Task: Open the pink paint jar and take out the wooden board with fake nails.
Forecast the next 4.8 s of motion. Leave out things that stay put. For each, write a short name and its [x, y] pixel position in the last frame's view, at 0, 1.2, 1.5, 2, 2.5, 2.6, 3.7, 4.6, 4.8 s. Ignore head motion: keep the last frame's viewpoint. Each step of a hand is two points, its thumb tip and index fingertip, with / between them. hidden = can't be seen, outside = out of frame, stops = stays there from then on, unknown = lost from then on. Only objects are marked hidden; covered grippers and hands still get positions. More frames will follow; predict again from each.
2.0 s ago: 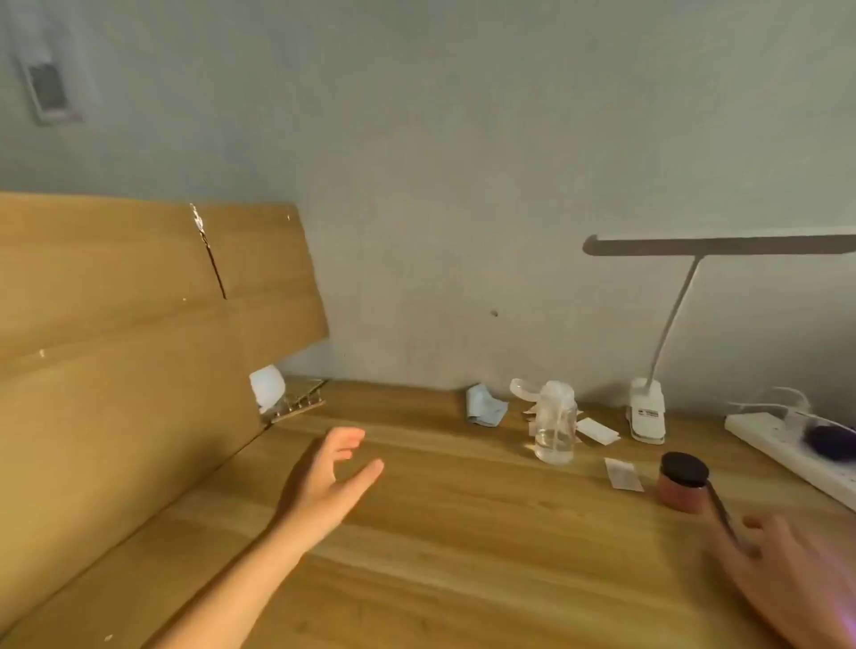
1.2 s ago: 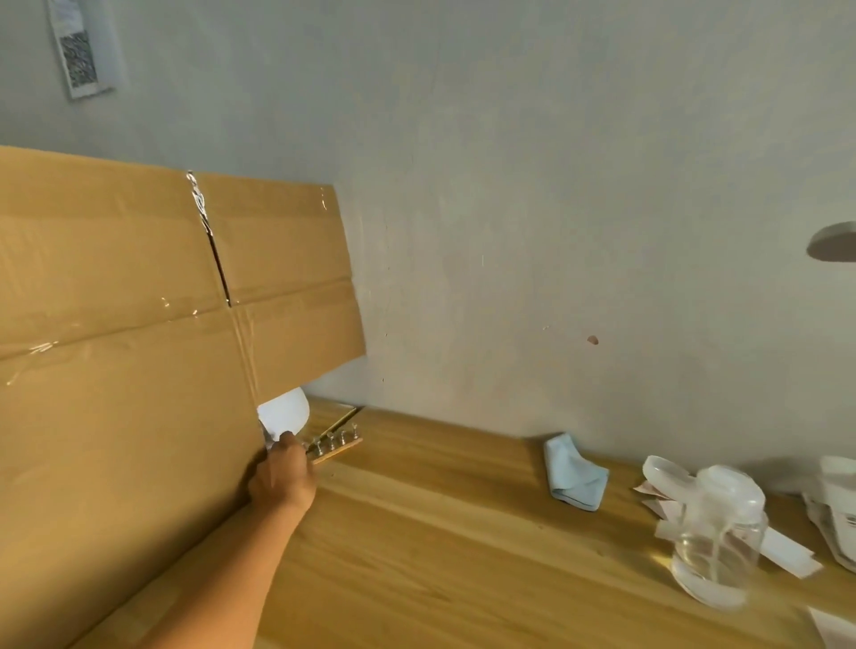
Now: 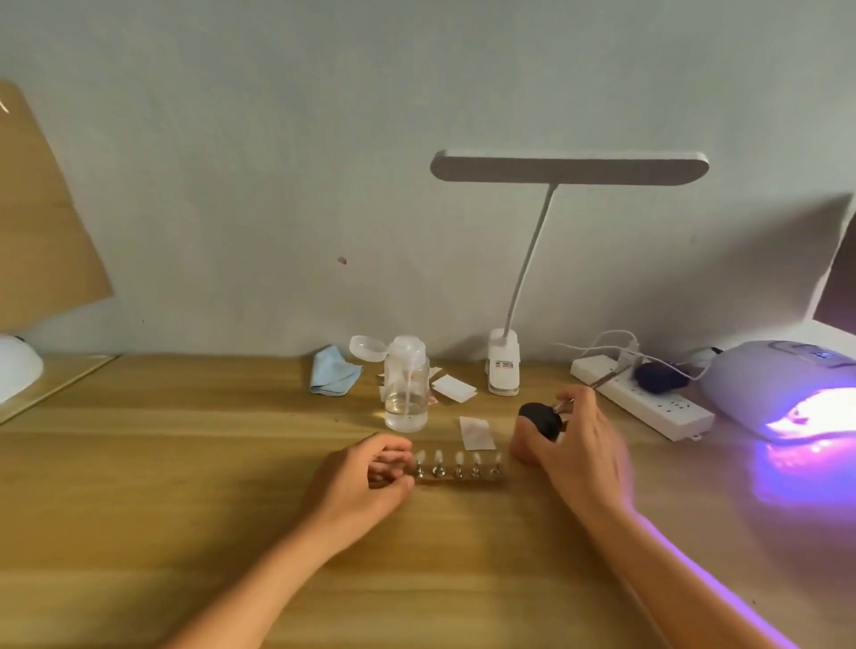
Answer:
wooden board with fake nails: [456, 474] hidden hidden [455, 476] [455, 476] [455, 476] [493, 523] [484, 504] [482, 503]
pink paint jar: [527, 442] [468, 498] [486, 504] [361, 430] stops
black jar lid: [539, 419] [503, 484] [524, 475] [569, 451] [546, 466] stops
thin nail brush: hidden [502, 401] [508, 394] [596, 392] [609, 400] [582, 411] [549, 421] [542, 425] [533, 426]
left hand: [409, 485]/[416, 450] [505, 524]/[474, 458] [507, 534]/[492, 477] [380, 446]/[348, 416] [373, 469]/[347, 430] [402, 486]/[388, 457] [439, 511]/[440, 475] [451, 498]/[435, 496] [451, 500]/[441, 496]
right hand: [519, 420]/[558, 399] [474, 489]/[495, 452] [508, 474]/[513, 452] [558, 443]/[581, 438] [581, 446]/[589, 430] [560, 453]/[575, 445] [531, 507]/[535, 456] [508, 508]/[531, 462] [504, 507]/[526, 461]

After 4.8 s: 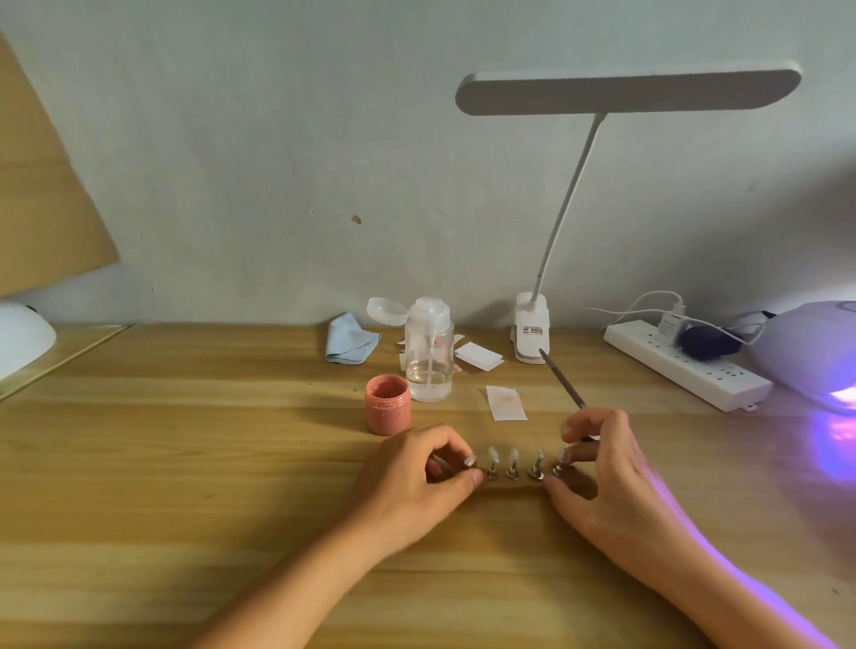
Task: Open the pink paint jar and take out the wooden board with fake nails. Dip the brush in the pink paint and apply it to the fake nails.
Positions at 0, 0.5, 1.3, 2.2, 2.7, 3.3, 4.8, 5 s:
wooden board with fake nails: [515, 476] [502, 480] [494, 486] [494, 487] [484, 459] [480, 452] stops
thin nail brush: [574, 393] [556, 394] [544, 403] [541, 401] [577, 383] [652, 402] [488, 385] [508, 390]
left hand: [482, 473]/[471, 468] [487, 477]/[474, 471] [497, 478]/[490, 469] [495, 495]/[496, 474] [490, 460]/[452, 423] [397, 418]/[349, 377] [404, 418]/[372, 379] [399, 415]/[359, 377]
right hand: [541, 481]/[566, 431] [528, 487]/[554, 437] [513, 494]/[539, 437] [527, 483]/[539, 441] [558, 441]/[563, 396] [655, 364]/[691, 386] [473, 387]/[456, 381] [490, 389]/[477, 383]

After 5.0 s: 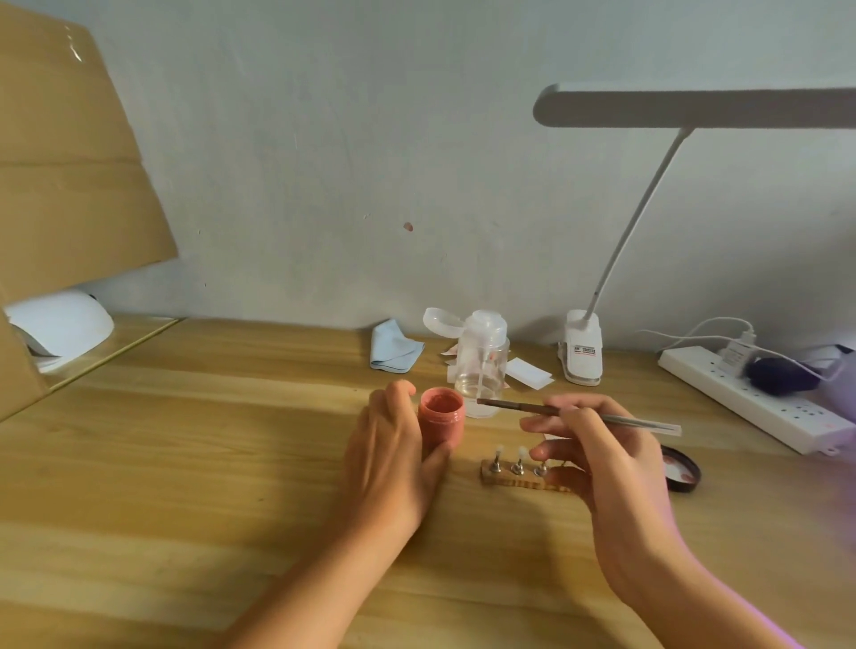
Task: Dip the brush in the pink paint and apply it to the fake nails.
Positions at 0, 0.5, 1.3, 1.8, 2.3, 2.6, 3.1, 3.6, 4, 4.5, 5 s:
wooden board with fake nails: [534, 478] [521, 473] [520, 471] [523, 470] [522, 470] [515, 470] [517, 466] [516, 468] [517, 467] [519, 464] [508, 470]
thin nail brush: [579, 416] [612, 448] [614, 469] [619, 469] [562, 377] [483, 372] [614, 473] [596, 486] [601, 488] [617, 476] [489, 377]
left hand: [452, 431]/[413, 388] [508, 468]/[497, 456] [509, 473]/[498, 466] [507, 474]/[499, 465] [495, 466]/[495, 469] [490, 462]/[496, 458] [498, 470]/[496, 462] [499, 474]/[497, 467] [498, 473]/[495, 466] [499, 468]/[497, 465] [493, 472]/[493, 458]
right hand: [559, 413]/[546, 406] [584, 434]/[569, 433] [542, 461]/[549, 469] [552, 459]/[557, 470] [524, 372]/[512, 379] [465, 377]/[467, 402] [545, 457]/[547, 457] [530, 474]/[541, 473] [538, 478]/[545, 475] [552, 442]/[552, 442] [467, 383]/[470, 400]

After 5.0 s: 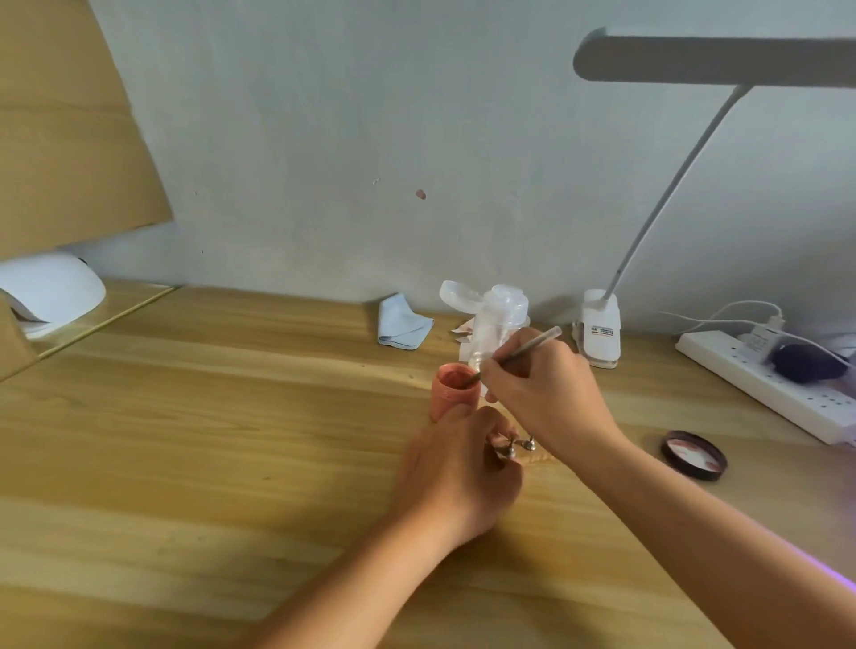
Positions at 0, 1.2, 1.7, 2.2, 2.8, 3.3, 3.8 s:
wooden board with fake nails: [527, 454] [542, 453] stops
thin nail brush: [511, 356] [660, 469] [675, 489] [658, 500] [656, 503] [665, 504] [669, 498]
left hand: [511, 455]/[512, 441] [530, 463]/[522, 434] [532, 460]/[517, 440] [537, 457]/[521, 434] stops
right hand: [487, 362]/[490, 380] [583, 458]/[596, 459] [595, 456]/[604, 449] [586, 474]/[589, 473] [585, 480]/[592, 482] [590, 481]/[600, 483] [593, 475]/[606, 484]

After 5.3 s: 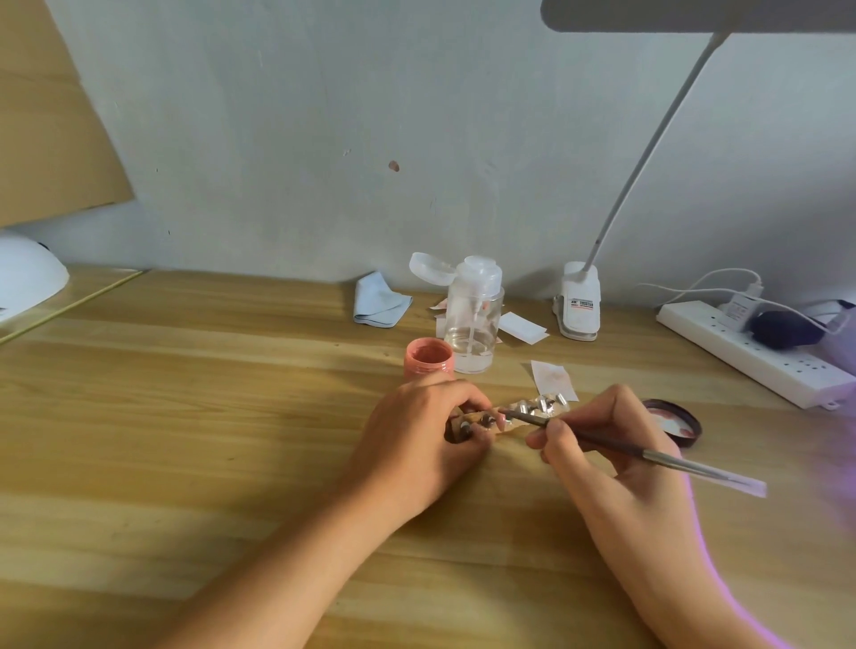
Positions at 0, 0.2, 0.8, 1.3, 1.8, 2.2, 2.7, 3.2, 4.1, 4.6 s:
thin nail brush: [631, 450] [638, 452] [634, 449] [632, 443] [627, 442] [629, 441] [633, 438] [623, 453] [631, 461] [640, 466]
left hand: [485, 432]/[500, 416] [486, 432]/[501, 419] [487, 432]/[496, 414] [485, 436]/[497, 417] [486, 437]/[496, 417] [485, 435]/[497, 418] [489, 433]/[497, 411] [485, 431]/[483, 400] [491, 430]/[484, 399] [495, 425]/[489, 397]
right hand: [545, 428]/[560, 439] [547, 429]/[561, 438] [552, 424]/[567, 440] [556, 415]/[588, 435] [556, 414]/[583, 441] [557, 413]/[576, 439] [567, 402]/[578, 428] [564, 416]/[576, 437] [553, 419]/[568, 422] [565, 433]/[563, 426]

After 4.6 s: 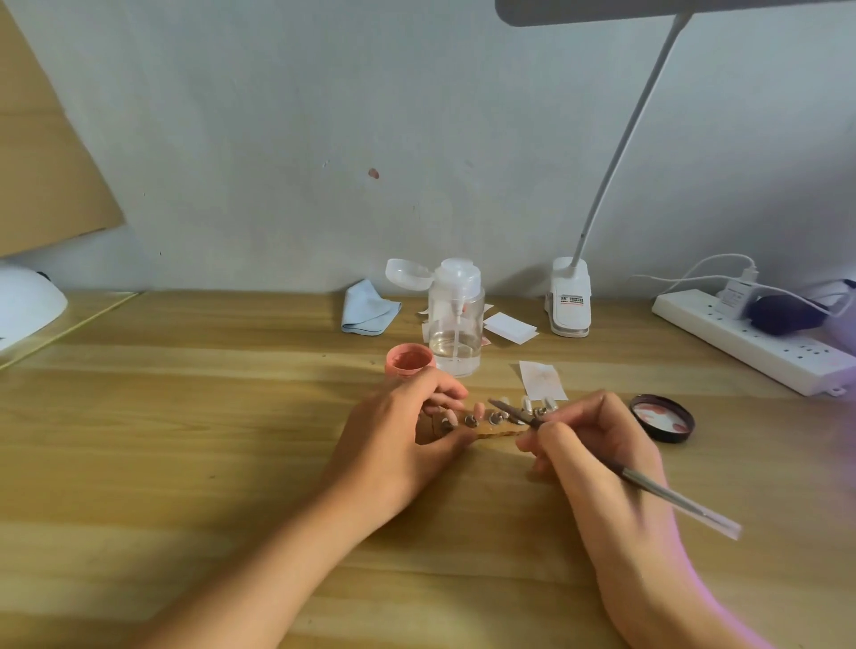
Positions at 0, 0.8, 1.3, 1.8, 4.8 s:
thin nail brush: [615, 467] [614, 478] [618, 474] [626, 497] [605, 483]
left hand: [477, 430]/[470, 401] [473, 425]/[470, 390] [473, 427]/[468, 390] [473, 417]/[472, 383] [481, 429]/[473, 391]

